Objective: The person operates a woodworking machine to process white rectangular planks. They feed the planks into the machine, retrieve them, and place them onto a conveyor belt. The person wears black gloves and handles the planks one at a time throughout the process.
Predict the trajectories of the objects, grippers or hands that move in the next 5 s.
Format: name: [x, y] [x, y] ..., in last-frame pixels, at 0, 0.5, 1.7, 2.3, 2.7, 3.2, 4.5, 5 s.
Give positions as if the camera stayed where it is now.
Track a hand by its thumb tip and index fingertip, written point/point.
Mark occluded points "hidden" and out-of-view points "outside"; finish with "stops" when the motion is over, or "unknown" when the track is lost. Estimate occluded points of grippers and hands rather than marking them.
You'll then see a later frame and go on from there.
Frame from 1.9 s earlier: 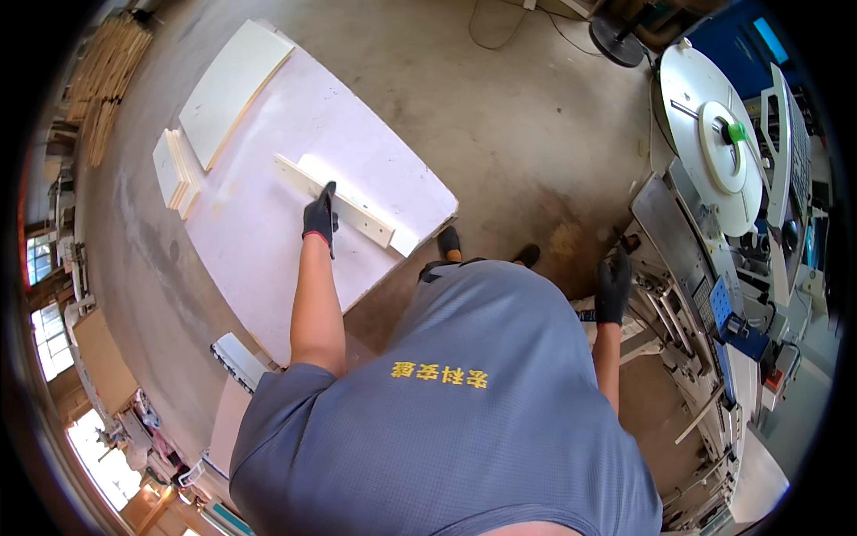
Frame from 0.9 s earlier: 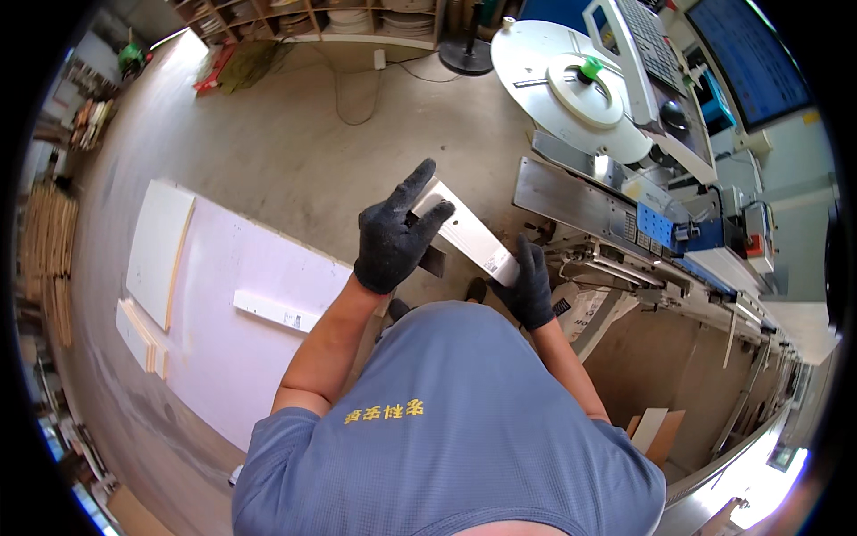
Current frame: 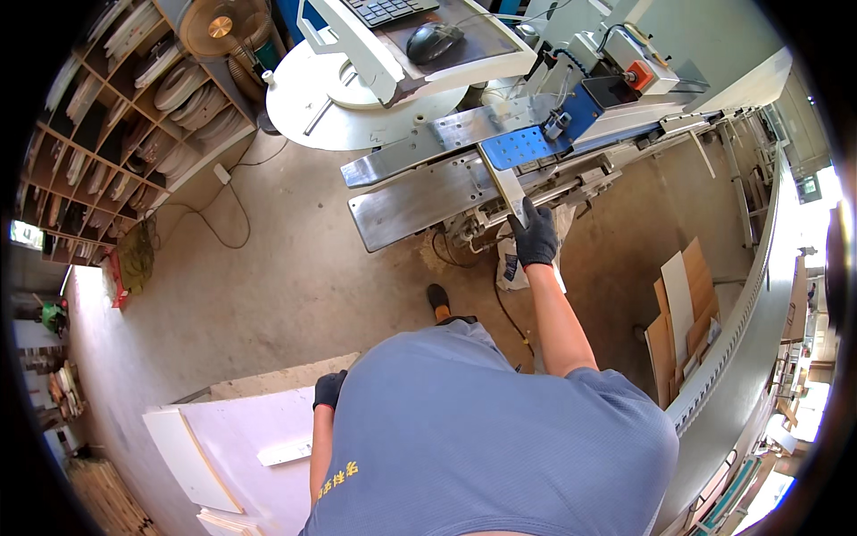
narrow white plank: [516, 204] [556, 211] hidden hidden hidden hidden hidden hidden
narrow white plank: [295, 449] [295, 449] [311, 449] [253, 462] [261, 386] [379, 325] [587, 205] hidden
left hand: [344, 375]/[343, 383] [355, 375]/[352, 379] [307, 434]/[319, 450] [249, 444]/[253, 426] [278, 352]/[281, 334] [316, 312]/[307, 295] [358, 348]/[357, 348] [300, 404]/[285, 436]
right hand: [512, 219]/[528, 199] [542, 201]/[554, 186] [462, 259]/[462, 234] [354, 315]/[331, 287] [359, 336]/[329, 310] [420, 320]/[407, 292] [568, 190]/[575, 175] [565, 180]/[575, 167]

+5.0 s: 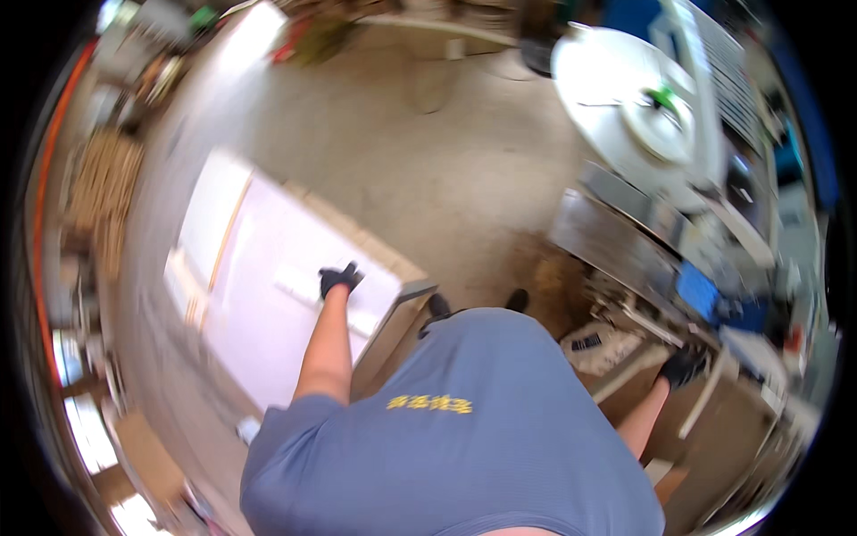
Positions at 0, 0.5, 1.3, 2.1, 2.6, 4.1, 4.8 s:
narrow white plank: [325, 301] [328, 295] [463, 257] [622, 320] [662, 346] hidden hidden
wide white plank: hidden hidden hidden hidden hidden outside [334, 535]
left hand: [355, 265]/[315, 271] [340, 280]/[341, 295] [465, 251]/[462, 244] [479, 256]/[481, 244] [421, 280]/[418, 284] [474, 261]/[461, 261] [475, 359]/[472, 339]
right hand: [687, 341]/[700, 341] [553, 288]/[562, 269] [534, 302]/[538, 274] [596, 322]/[623, 312] [650, 323]/[668, 318] [502, 487]/[504, 498] [346, 501]/[346, 510]

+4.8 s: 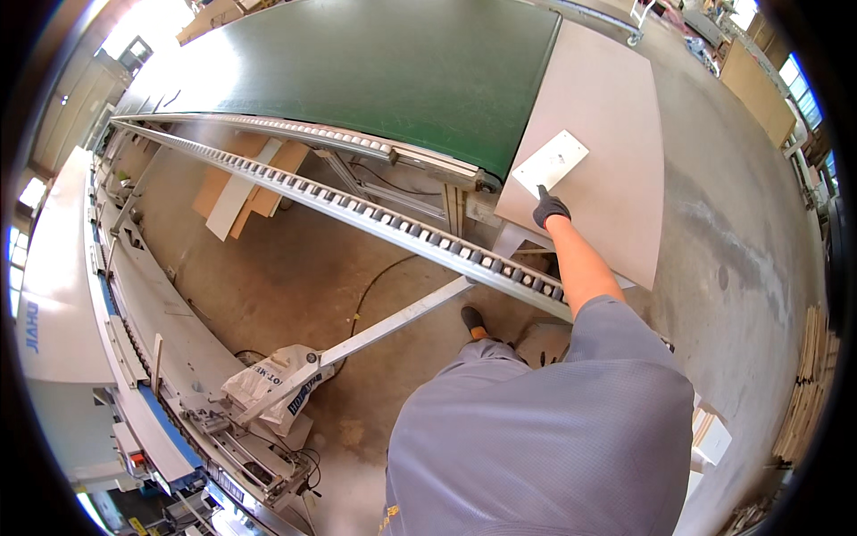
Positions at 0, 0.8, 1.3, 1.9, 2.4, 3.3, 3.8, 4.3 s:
wide white plank: [550, 163] [542, 191] [372, 147] [210, 373] [198, 380] [239, 310] [168, 445] [230, 533]
flat metal scraper blade: [542, 194] [512, 246] [453, 267] [333, 309] [303, 316] [319, 325] [303, 302] hidden
left hand: [392, 429]/[402, 432] [405, 307]/[411, 309] [381, 222]/[389, 218] [275, 376]/[275, 374] [304, 375]/[295, 375] [327, 332]/[323, 335] [276, 458]/[276, 452] [307, 495]/[307, 496]
right hand: [541, 210]/[542, 185] [534, 232]/[529, 242] [419, 259]/[407, 247] [347, 334]/[347, 340] [324, 333]/[295, 311] [335, 326]/[313, 323] [300, 303]/[296, 294] [321, 333]/[315, 323]

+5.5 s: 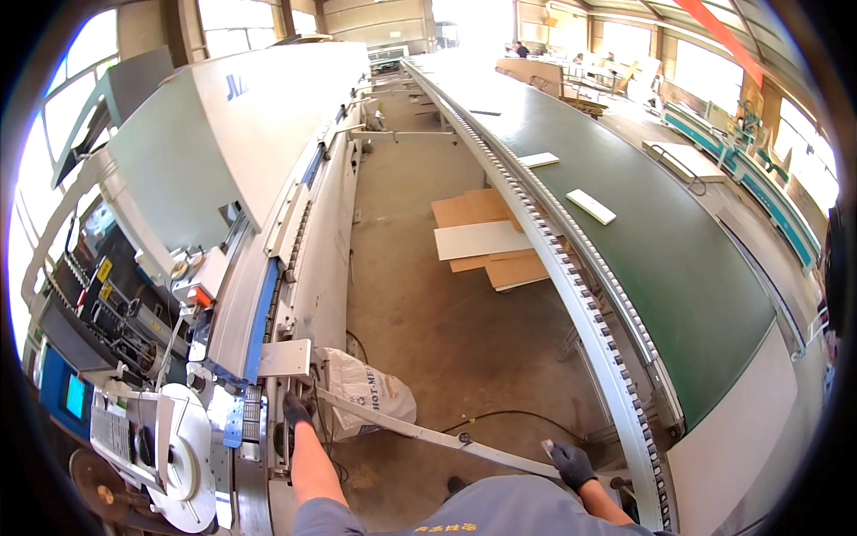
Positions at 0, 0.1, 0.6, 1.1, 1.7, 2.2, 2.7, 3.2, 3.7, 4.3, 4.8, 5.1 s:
wide white plank: [284, 358] [450, 210] [450, 210] [450, 210] [450, 210] [450, 210] [450, 210] [450, 210] hidden hidden hidden hidden
wide white plank: [591, 206] [591, 206] [591, 206] [591, 206] [591, 206] [591, 206] [591, 206] [695, 390] [670, 367] [546, 440] [551, 459] [558, 463]
flat metal scraper blade: [550, 450] [575, 440] [664, 421] [684, 437] [687, 401] [692, 397] [696, 395] [700, 425] [674, 432] [584, 417] [567, 434] hidden
left hand: [288, 391]/[290, 389] [344, 421]/[340, 423] [453, 482]/[458, 486] [495, 486]/[492, 487] [485, 493]/[477, 493] [487, 488]/[482, 491] [488, 486]/[486, 483] [507, 490]/[501, 489] [583, 380]/[586, 380] [511, 436]/[504, 425] [535, 465]/[523, 454] [545, 470]/[536, 458]
right hand: [551, 448]/[552, 450] [578, 436]/[578, 438] [664, 415]/[661, 416] [701, 422]/[687, 430] [693, 384]/[686, 395] [698, 386]/[691, 391] [701, 386]/[697, 396] [703, 414]/[698, 425] [672, 417]/[669, 410] [586, 433]/[574, 407] [566, 444]/[557, 416] [570, 446]/[557, 419]

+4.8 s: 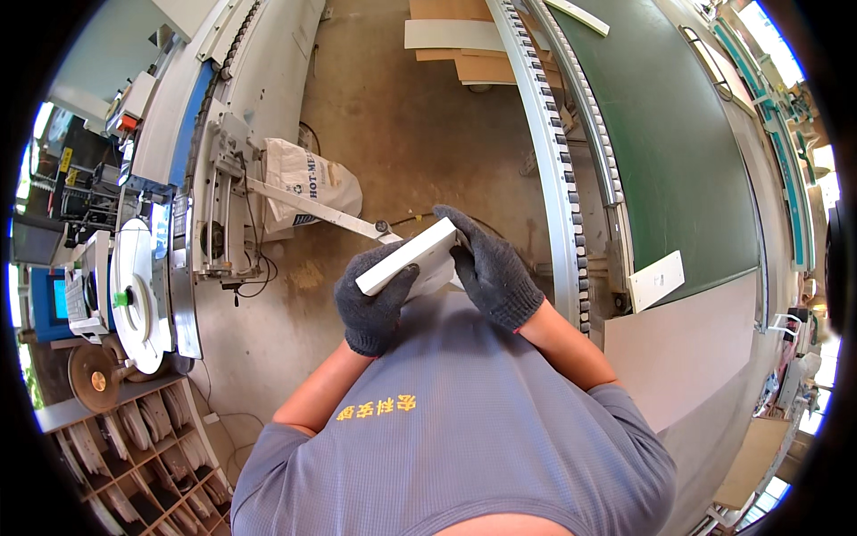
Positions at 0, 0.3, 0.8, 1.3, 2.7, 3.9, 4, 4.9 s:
wide white plank: [412, 261] [417, 270] [233, 280] [193, 297] [204, 148] hidden hidden hidden
wide white plank: [656, 280] [656, 280] hidden hidden [651, 328] [627, 249] [567, 226] [466, 256]
flat metal scraper blade: [461, 237] hidden hidden hidden hidden hidden hidden [495, 247]
left hand: [410, 268]/[398, 248] [422, 278]/[411, 258] [212, 329]/[211, 322] [222, 316]/[226, 310] [276, 205]/[289, 212] [514, 210]/[522, 198] [526, 169]/[530, 152] [442, 267]/[436, 243]
right hand: [460, 251]/[447, 207] [465, 255]/[449, 212] [481, 242]/[473, 212] [471, 244]/[463, 216] [618, 337]/[630, 344] [597, 324]/[607, 308] [555, 306]/[568, 280] [493, 261]/[490, 217]

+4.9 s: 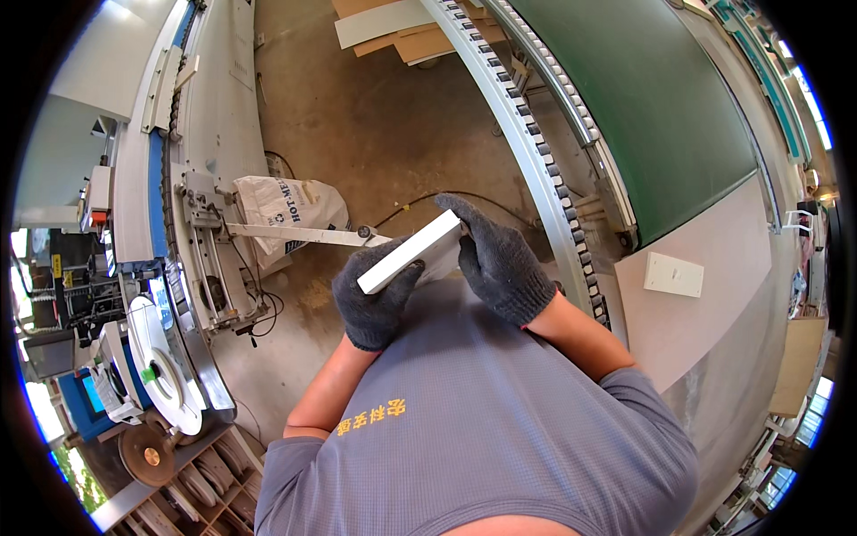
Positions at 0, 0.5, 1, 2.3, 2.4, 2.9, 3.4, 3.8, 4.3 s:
wide white plank: [415, 256] [229, 280] [194, 387] [188, 216] [179, 201] stops
wide white plank: [674, 275] [674, 275] [674, 275] [674, 275] [674, 275] [680, 270] [653, 300] [670, 295] [493, 76]
flat metal scraper blade: [463, 228] [445, 202] hidden hidden hidden hidden hidden hidden hidden
left hand: [415, 264]/[401, 242] [262, 265]/[260, 261] [255, 362]/[252, 364] [212, 225]/[207, 231] [195, 247]/[204, 247] [338, 298]/[339, 299] [364, 273]/[362, 269] [438, 241]/[434, 234] [423, 178]/[413, 160]
right hand: [466, 242]/[448, 199] [461, 224]/[437, 187] [457, 224]/[442, 199] [532, 217]/[540, 211] [556, 204]/[562, 197] [647, 254]/[664, 277] [619, 307]/[625, 321] [649, 312]/[645, 311] [514, 234]/[517, 218]

